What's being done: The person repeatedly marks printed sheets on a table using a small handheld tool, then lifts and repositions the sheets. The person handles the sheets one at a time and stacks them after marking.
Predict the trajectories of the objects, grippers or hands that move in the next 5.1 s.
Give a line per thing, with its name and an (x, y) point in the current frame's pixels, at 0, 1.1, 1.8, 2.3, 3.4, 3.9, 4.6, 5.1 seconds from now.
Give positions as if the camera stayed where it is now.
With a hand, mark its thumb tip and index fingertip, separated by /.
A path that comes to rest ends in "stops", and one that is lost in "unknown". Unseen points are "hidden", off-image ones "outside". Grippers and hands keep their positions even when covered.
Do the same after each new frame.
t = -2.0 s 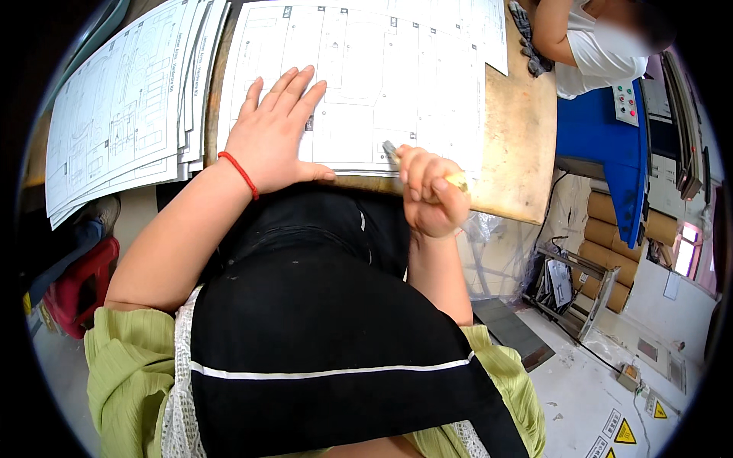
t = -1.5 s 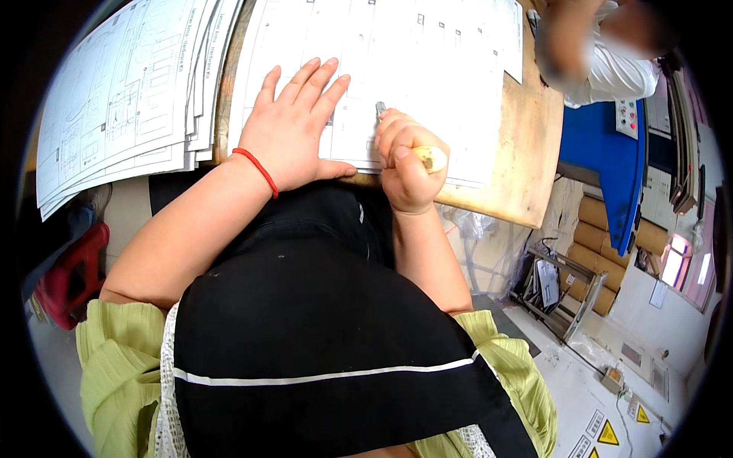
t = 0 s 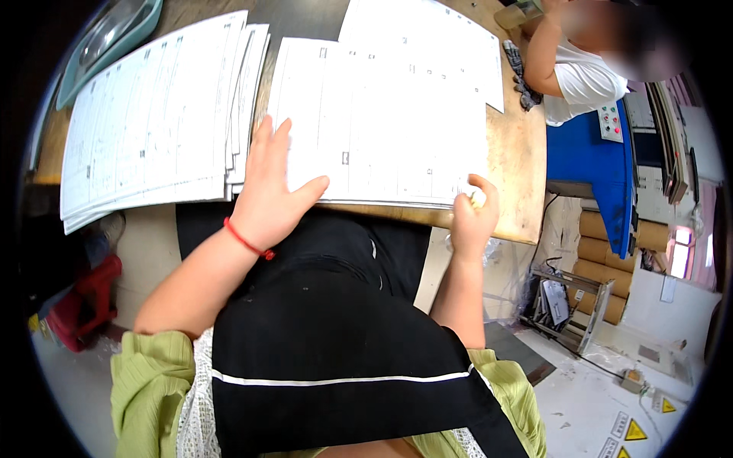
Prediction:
small knife with yellow taped handle: (473, 197) (477, 196) (458, 193) (404, 73) (387, 154) (400, 174) (401, 205) (399, 182)
printed diagram sheet: (376, 126) (152, 112) (151, 120) stops
left hand: (322, 183)/(287, 124) (64, 172)/(60, 173) (359, 204)/(358, 130) unknown
right hand: (459, 196)/(465, 185) (461, 196)/(467, 173) (448, 196)/(447, 206) (407, 74)/(405, 88) (381, 167)/(382, 177) (396, 189)/(396, 198) (394, 225)/(399, 229) (384, 197)/(391, 201)

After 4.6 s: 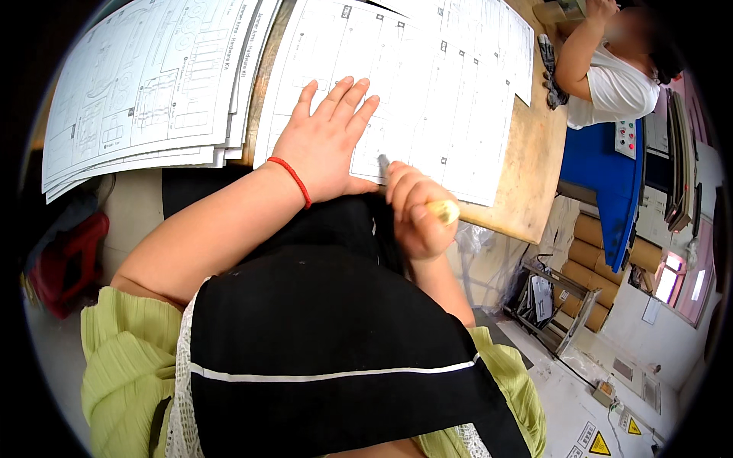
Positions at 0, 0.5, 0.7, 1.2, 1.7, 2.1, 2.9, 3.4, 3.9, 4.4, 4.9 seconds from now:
small knife with yellow taped handle: (418, 191) (418, 164) (415, 183) (462, 213) (493, 179) (479, 194) (489, 180) (504, 175) (504, 85) (489, 159) (503, 207)
left hand: (369, 178)/(373, 96) (365, 180)/(374, 95) (363, 179)/(372, 95) (373, 187)/(386, 101) (431, 196)/(448, 128) unknown
right hand: (408, 212)/(412, 217) (400, 179)/(407, 185) (398, 203)/(404, 205) (462, 230)/(452, 235) (498, 190)/(486, 200) (468, 205)/(468, 214) (479, 193)/(479, 201) (506, 185)/(498, 197) (498, 82)/(497, 99) (479, 162)/(476, 179) (491, 202)/(495, 195)

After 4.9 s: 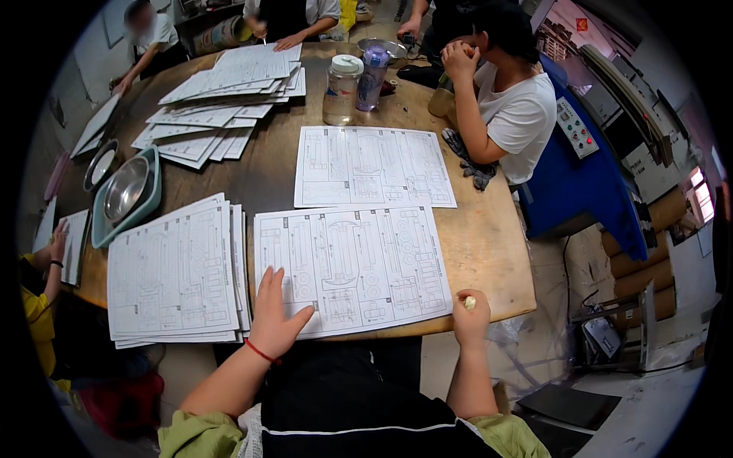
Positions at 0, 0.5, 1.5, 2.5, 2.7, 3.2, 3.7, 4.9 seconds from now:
small knife with yellow taped handle: (470, 302) (448, 304) (412, 292) (408, 292) (406, 290) (397, 301) (404, 301) (448, 278)
printed diagram sheet: (350, 270) (348, 270) (182, 267) (173, 274) stops
left hand: (311, 313)/(283, 273) (280, 302)/(265, 276) (114, 295)/(109, 295) (356, 329)/(350, 285) (353, 331)/(349, 287) (356, 327)/(349, 280) unknown
right hand: (457, 305)/(459, 297) (440, 309)/(450, 295) (397, 296)/(392, 285) (391, 294)/(387, 296) (387, 295)/(383, 299) (383, 305)/(382, 309) (387, 302)/(384, 305) (434, 276)/(435, 284)

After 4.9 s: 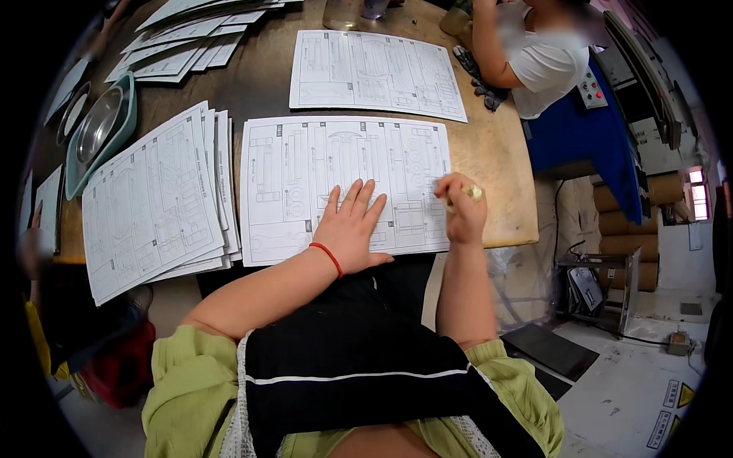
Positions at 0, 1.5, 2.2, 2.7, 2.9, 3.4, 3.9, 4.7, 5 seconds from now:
small knife with yellow taped handle: (464, 194) (454, 215) (443, 260) (432, 221) (424, 234) (431, 249) (376, 221) (357, 226) (357, 254)
right hand: (449, 189)/(448, 198) (465, 219)/(461, 230) (437, 265)/(443, 274) (428, 232)/(431, 238) (415, 252)/(422, 255) (432, 257)/(431, 268) (374, 231)/(377, 240) (351, 237)/(357, 246) (348, 270)/(355, 274)

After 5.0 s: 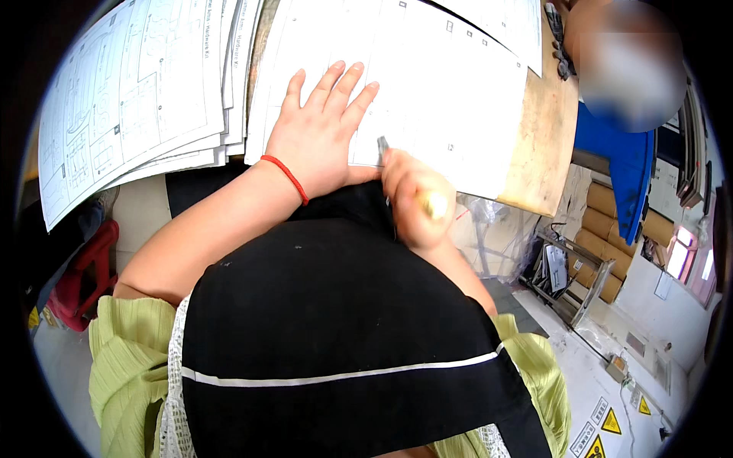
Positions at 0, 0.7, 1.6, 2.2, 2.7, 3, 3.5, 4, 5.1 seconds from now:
small knife with yellow taped handle: (412, 179) (448, 23) (484, 142) (502, 185) (514, 168) (503, 159) (489, 152) (451, 35) (522, 108)
printed diagram sheet: (389, 85) (389, 85) (389, 85) (408, 94) (251, 29) (143, 65) (117, 72) stops
left hand: (372, 166)/(373, 82) (380, 177)/(373, 87) (355, 158)/(335, 76) (283, 78)/(270, 49) (90, 85)/(93, 95) unknown
right hand: (394, 196)/(403, 203) (449, 22)/(452, 38) (472, 131)/(476, 127) (492, 185)/(498, 174) (500, 170)/(506, 147) (475, 150)/(476, 123) (472, 150)/(473, 169) (441, 31)/(439, 51) (519, 109)/(511, 124)

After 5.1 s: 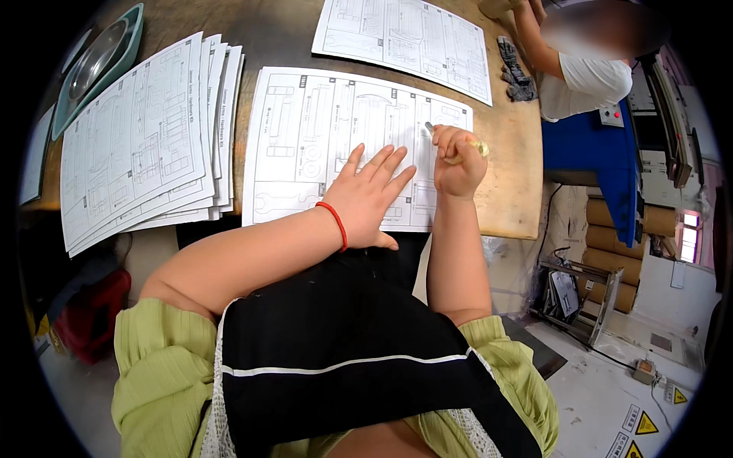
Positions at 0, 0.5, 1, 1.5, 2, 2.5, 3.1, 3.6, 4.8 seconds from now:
small knife with yellow taped handle: (458, 141) (453, 120) (447, 194) (467, 211) (455, 244) (448, 211) (442, 243) (416, 224) (374, 194)
left hand: (390, 242)/(406, 168) (388, 238)/(404, 178) (388, 235)/(404, 174) (387, 237)/(404, 173) (391, 235)/(404, 174) (391, 234)/(407, 173) (386, 234)/(404, 171) (334, 227)/(331, 154) (340, 222)/(335, 154)
right hand: (455, 142)/(452, 158) (446, 120)/(447, 136) (438, 198)/(439, 209) (470, 223)/(465, 232) (448, 252)/(451, 259) (437, 224)/(439, 228) (433, 261)/(437, 262) (412, 243)/(414, 248) (367, 210)/(369, 215)

